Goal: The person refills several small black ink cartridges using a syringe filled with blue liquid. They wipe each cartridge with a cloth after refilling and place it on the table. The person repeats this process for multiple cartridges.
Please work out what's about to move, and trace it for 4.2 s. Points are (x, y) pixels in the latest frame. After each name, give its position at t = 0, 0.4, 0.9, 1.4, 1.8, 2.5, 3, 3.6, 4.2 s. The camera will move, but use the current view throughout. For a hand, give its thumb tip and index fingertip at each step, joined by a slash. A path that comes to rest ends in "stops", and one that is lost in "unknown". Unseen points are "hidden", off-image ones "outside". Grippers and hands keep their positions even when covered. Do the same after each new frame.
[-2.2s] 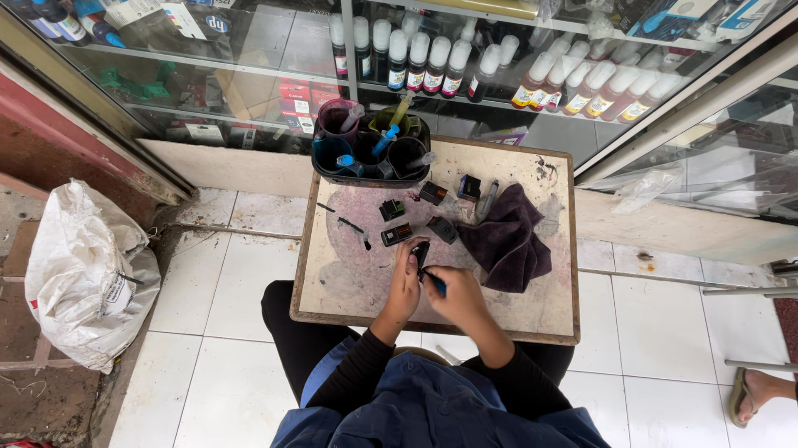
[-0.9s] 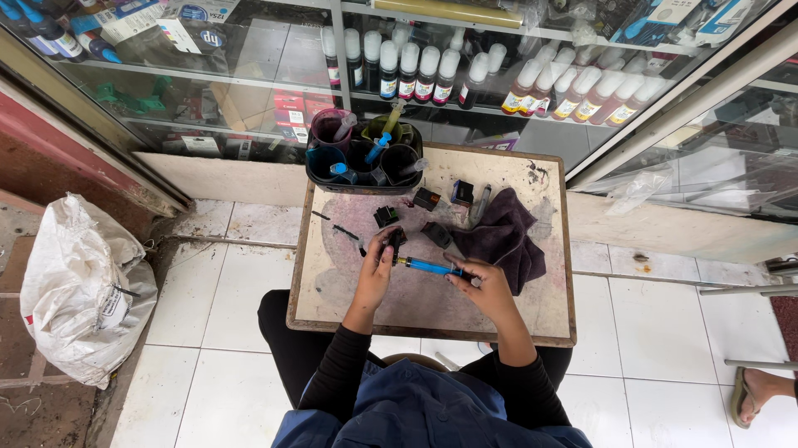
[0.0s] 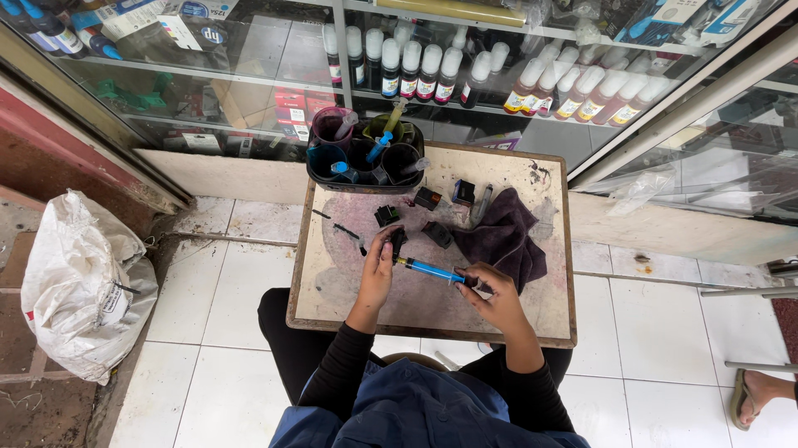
right hand: (458, 282)/(461, 282) (460, 285)/(460, 287) (462, 292)/(452, 285) (459, 298)/(461, 307) (462, 300)/(482, 309) (466, 303)/(455, 302) (468, 302)/(462, 307) (465, 301)/(460, 307) (466, 299)/(456, 298)

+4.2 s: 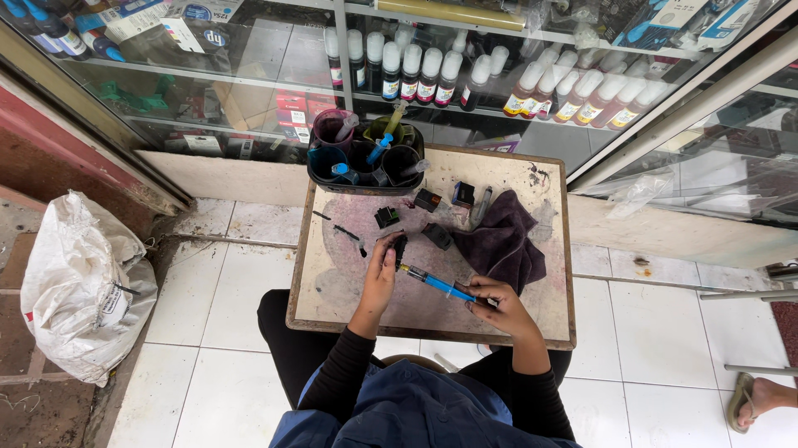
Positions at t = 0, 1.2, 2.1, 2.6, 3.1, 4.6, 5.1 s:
blue syringe: (436, 283) (446, 337) (448, 296) (450, 276) (432, 235) (410, 190) (457, 245)
black ink cartridge in a clip holder: (397, 249) (418, 285) (360, 265) (376, 268) (378, 270) (378, 271) (415, 274)
left hand: (390, 248)/(401, 232) (420, 290)/(429, 267) (342, 270)/(358, 248) (361, 271)/(375, 252) (364, 271)/(377, 253) (366, 268)/(373, 254) (428, 278)/(424, 256)
right hand: (466, 300)/(457, 299) (420, 309)/(418, 313) (452, 265)/(447, 263) (457, 262)/(470, 226) (447, 247)/(437, 206) (429, 206)/(429, 188) (466, 271)/(457, 255)

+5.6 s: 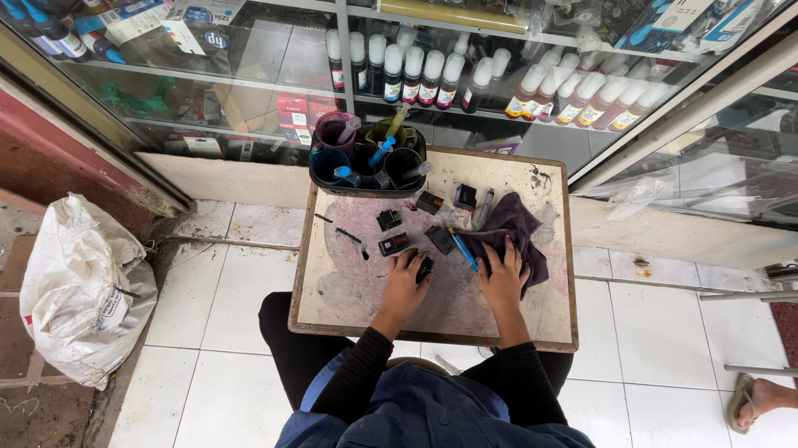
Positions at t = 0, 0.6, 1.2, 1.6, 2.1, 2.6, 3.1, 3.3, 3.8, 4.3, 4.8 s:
small black ink cartridge: (394, 244) (394, 244) (395, 242) (382, 247) (452, 296) (468, 290) (462, 284) (459, 281) (452, 274) (445, 275) (443, 281)
dark purple cloth: (509, 239) (509, 239) (509, 239) (505, 250) (513, 259) (494, 271) (506, 269) (498, 269) (499, 266) (488, 272) (491, 274)
left hand: (427, 274)/(427, 251) (426, 270)/(427, 252) (394, 259)/(382, 241) (382, 256)/(377, 251) (460, 295)/(463, 292) (472, 303)/(466, 294) (462, 296)/(468, 292) (458, 293)/(464, 295) (439, 279)/(454, 284) (447, 284)/(449, 266) (450, 290)/(444, 269)
right hand: (480, 258)/(484, 245) (466, 271)/(482, 253) (466, 271)/(482, 258) (517, 259)/(534, 260) (462, 305)/(468, 292) (494, 277)/(486, 278) (467, 289)/(474, 259) (478, 276)/(481, 254) (503, 270)/(495, 250) (485, 269)/(481, 257) (519, 271)/(512, 259)

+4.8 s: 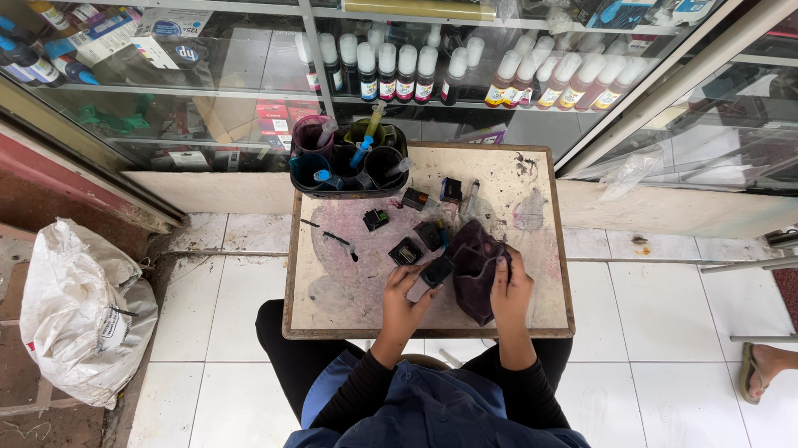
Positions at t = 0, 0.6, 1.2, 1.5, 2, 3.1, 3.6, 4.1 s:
small black ink cartridge: (430, 277) (444, 285) (440, 278) (449, 280) (403, 272) (376, 250) (368, 252) (368, 252)
dark purple cloth: (476, 268) (468, 275) (482, 275) (474, 280) (487, 247) stops
clear ink-stained syringe: (399, 168) (399, 168) (399, 168) (399, 168) (399, 168) (406, 168) (413, 170) (413, 180)
left hand: (438, 286)/(431, 265) (446, 300)/(443, 275) (443, 284)/(437, 270) (444, 287)/(440, 275) (403, 282)/(397, 267) (379, 261)/(367, 246) (386, 233)/(380, 237) (400, 167)/(411, 176)
right hand: (507, 262)/(499, 250) (477, 259)/(472, 247) (456, 267)/(447, 251) (487, 252)/(485, 244) (499, 206)/(504, 192) (402, 169)/(403, 160) (409, 171)/(414, 162) (408, 179)/(413, 173)

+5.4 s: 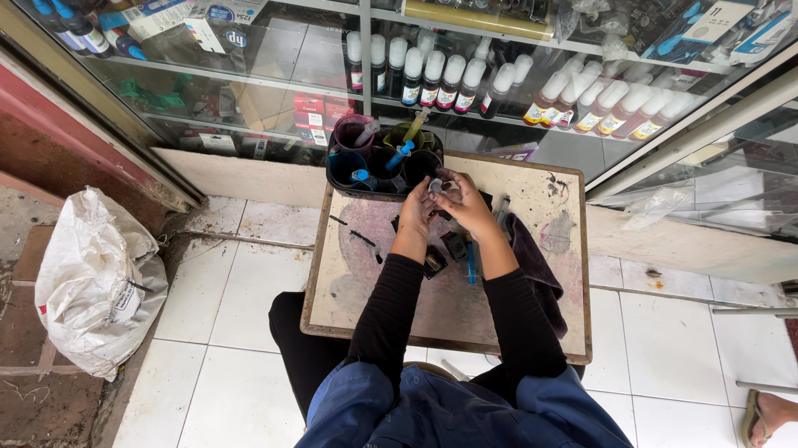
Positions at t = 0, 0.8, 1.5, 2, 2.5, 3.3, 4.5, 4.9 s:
small black ink cartridge: hidden (401, 255) (411, 269) (417, 272) (419, 274) (423, 276) (401, 259) (393, 259)
clear ink-stained syringe: (440, 188) (477, 240) (490, 299) (485, 304) (483, 307) (479, 309) (465, 169) (435, 172)
left hand: (429, 173)/(433, 189) (400, 267)/(395, 246) (407, 276)/(411, 256) (413, 279)/(414, 261) (416, 282)/(418, 264) (419, 284)/(423, 265) (404, 269)/(393, 250) (433, 189)/(440, 200)
right hand: (432, 194)/(440, 175) (490, 273)/(479, 231) (540, 319)/(488, 293) (533, 337)/(488, 304) (521, 341)/(484, 310) (507, 340)/(488, 317) (482, 176)/(480, 162) (446, 173)/(445, 159)

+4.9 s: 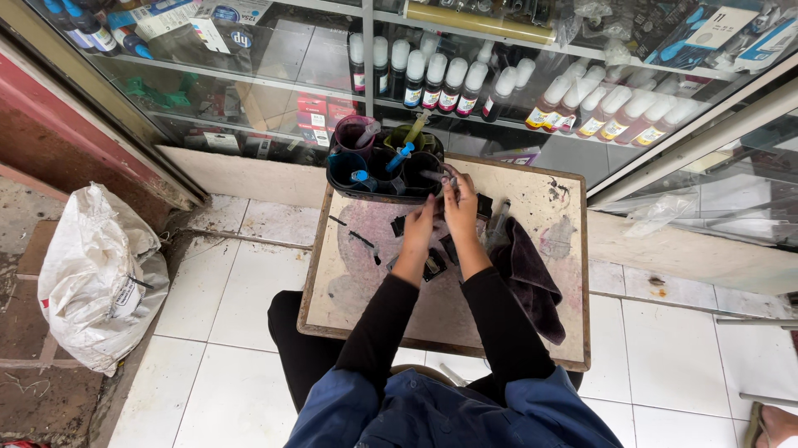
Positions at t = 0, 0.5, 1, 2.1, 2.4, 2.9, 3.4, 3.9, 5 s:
small black ink cartridge: (393, 264) (393, 264) (393, 264) (393, 264) (393, 264) (397, 262) (401, 261) (411, 275) (413, 277)
clear ink-stained syringe: (438, 177) (441, 184) (441, 188) (449, 191) (452, 192) (475, 204) (504, 280) (501, 313) (487, 321)
left hand: (434, 194)/(442, 205) (435, 178)/(443, 195) (436, 178)/(440, 198) (437, 175)/(441, 194) (437, 176)/(441, 195) (434, 206)/(434, 227) (401, 277)/(391, 257) (409, 283)/(408, 268) (409, 287)/(407, 275)
right hand: (449, 178)/(448, 164) (448, 187)/(449, 175) (443, 187)/(449, 181) (454, 196)/(462, 193) (452, 197)/(461, 192) (511, 211)/(481, 198) (540, 315)/(505, 277) (544, 355)/(497, 310) (532, 358)/(488, 324)

